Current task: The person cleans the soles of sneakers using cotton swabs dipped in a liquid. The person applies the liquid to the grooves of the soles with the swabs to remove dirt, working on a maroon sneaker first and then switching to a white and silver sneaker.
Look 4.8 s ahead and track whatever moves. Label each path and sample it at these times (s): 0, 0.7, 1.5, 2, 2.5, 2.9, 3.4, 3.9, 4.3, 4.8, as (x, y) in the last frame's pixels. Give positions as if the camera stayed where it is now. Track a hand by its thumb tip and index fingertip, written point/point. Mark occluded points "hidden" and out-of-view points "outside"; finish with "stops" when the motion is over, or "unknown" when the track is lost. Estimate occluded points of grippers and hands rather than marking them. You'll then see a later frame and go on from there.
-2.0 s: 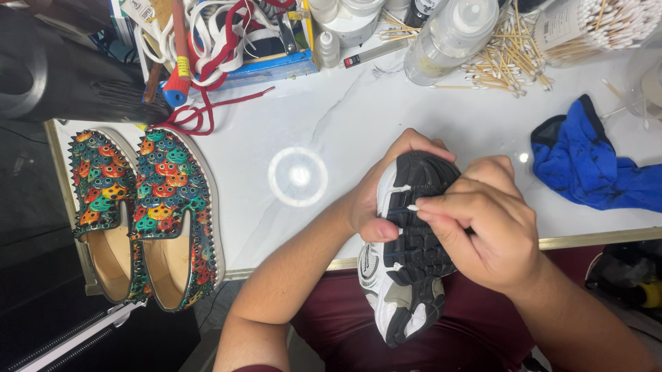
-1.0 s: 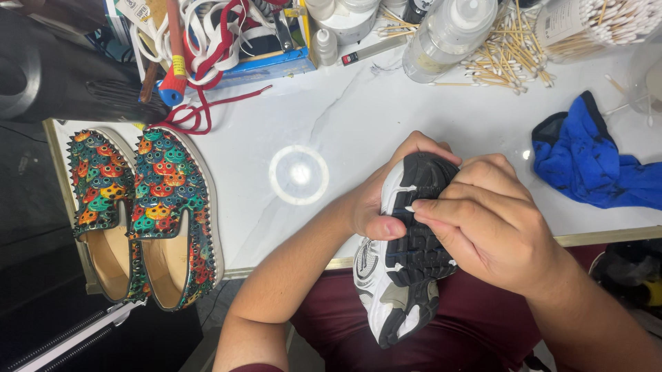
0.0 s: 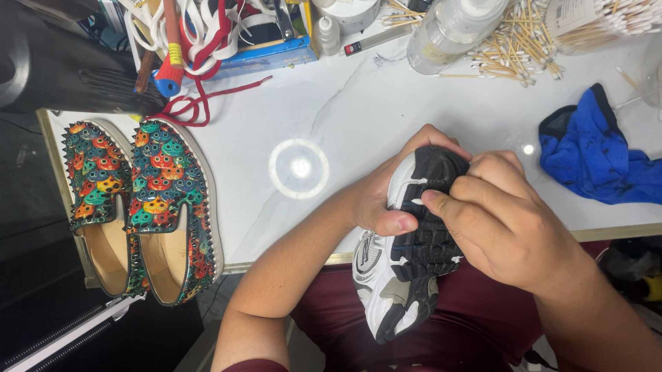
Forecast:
cotton swab with wooden stick: (422, 203) (462, 194) (429, 206) (423, 207) (433, 202) (428, 208) (411, 213) (434, 209) (431, 195) (420, 190)
left hand: (412, 224)/(454, 159) (402, 219)/(453, 153) (407, 229)/(453, 157) (397, 219)/(454, 165) (408, 217)/(455, 156) (415, 229)/(458, 162) (423, 242)/(462, 168) (379, 204)/(447, 139) (372, 193)/(446, 140) (391, 192)/(448, 144)
right hand: (433, 214)/(428, 197) (461, 183)/(465, 175) (442, 218)/(437, 199) (431, 214)/(431, 200) (443, 212)/(444, 197) (435, 221)/(434, 205) (430, 219)/(425, 206) (438, 209)/(441, 197) (435, 197)/(439, 187) (423, 197)/(428, 185)

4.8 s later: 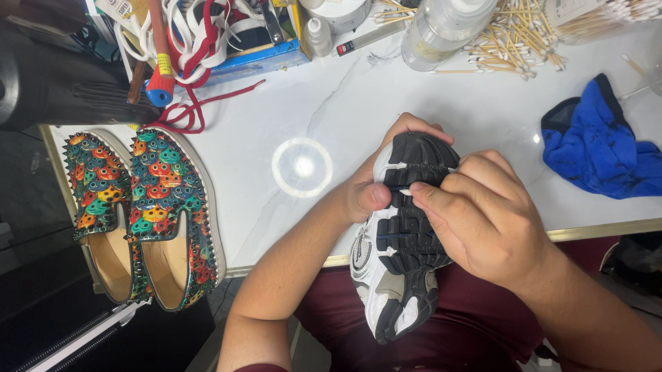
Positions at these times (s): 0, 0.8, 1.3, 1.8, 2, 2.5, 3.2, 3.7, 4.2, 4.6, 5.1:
white and silver sneaker with black sole: (404, 236) (405, 234) (408, 234) (402, 231) (403, 231) (403, 232) (404, 227) (401, 224) (399, 224) (399, 226) (394, 226)
cotton swab with wooden stick: (412, 193) (426, 191) (425, 189) (423, 186) (423, 183) (420, 181) (434, 170) (417, 216) (408, 216) (399, 214) (389, 215)
left hand: (380, 196)/(442, 144) (374, 196)/(441, 140) (403, 198)/(440, 137) (377, 180)/(431, 139) (386, 180)/(434, 135) (387, 182)/(434, 136) (370, 171)/(429, 129) (371, 168)/(424, 118) (372, 170)/(424, 124) (355, 161)/(418, 128) (352, 158)/(422, 132)
right hand: (415, 199)/(418, 187) (433, 202)/(433, 182) (448, 225)/(437, 193) (428, 191)/(425, 179) (432, 202)/(429, 181) (432, 196)/(424, 177) (431, 178)/(425, 165) (424, 224)/(421, 208) (426, 240)/(416, 217) (402, 223)/(405, 214) (395, 222)/(395, 219)

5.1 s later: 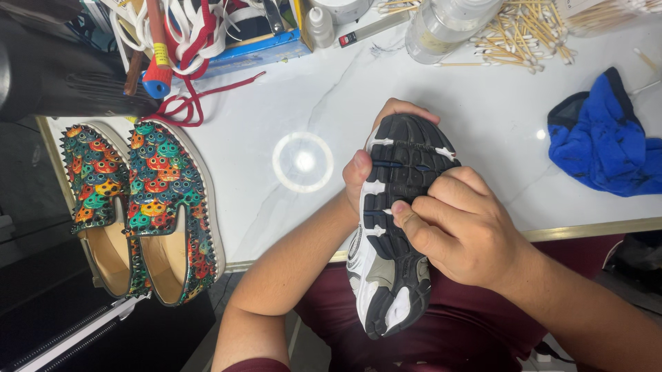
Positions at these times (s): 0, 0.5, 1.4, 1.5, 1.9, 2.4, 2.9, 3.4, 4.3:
cotton swab with wooden stick: (393, 212) (422, 205) (399, 209) (401, 209) (401, 209) (416, 214) (417, 218) (411, 217) (420, 216)
left hand: (356, 153)/(427, 128) (396, 143)/(444, 119) (403, 156)/(431, 121) (405, 157)/(431, 120) (406, 159)/(434, 122) (401, 165)/(435, 126) (391, 163)/(429, 127) (395, 162)/(430, 125) (400, 155)/(435, 122)
right hand: (399, 219)/(398, 216) (426, 210)/(425, 201) (406, 220)/(404, 209) (407, 219)/(407, 212) (403, 219)/(413, 211) (418, 218)/(422, 203) (423, 225)/(423, 210) (420, 229)/(415, 214) (424, 217)/(425, 207)

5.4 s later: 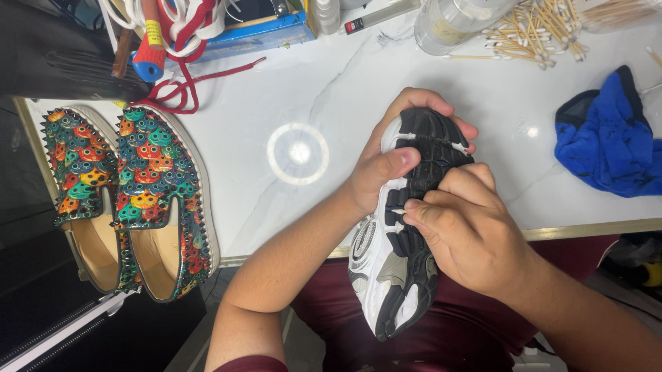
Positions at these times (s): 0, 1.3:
cotton swab with wooden stick: (405, 212) (486, 230)
left hand: (412, 155)/(443, 118) (355, 147)/(426, 113)
right hand: (406, 216)/(415, 212) (472, 225)/(480, 214)

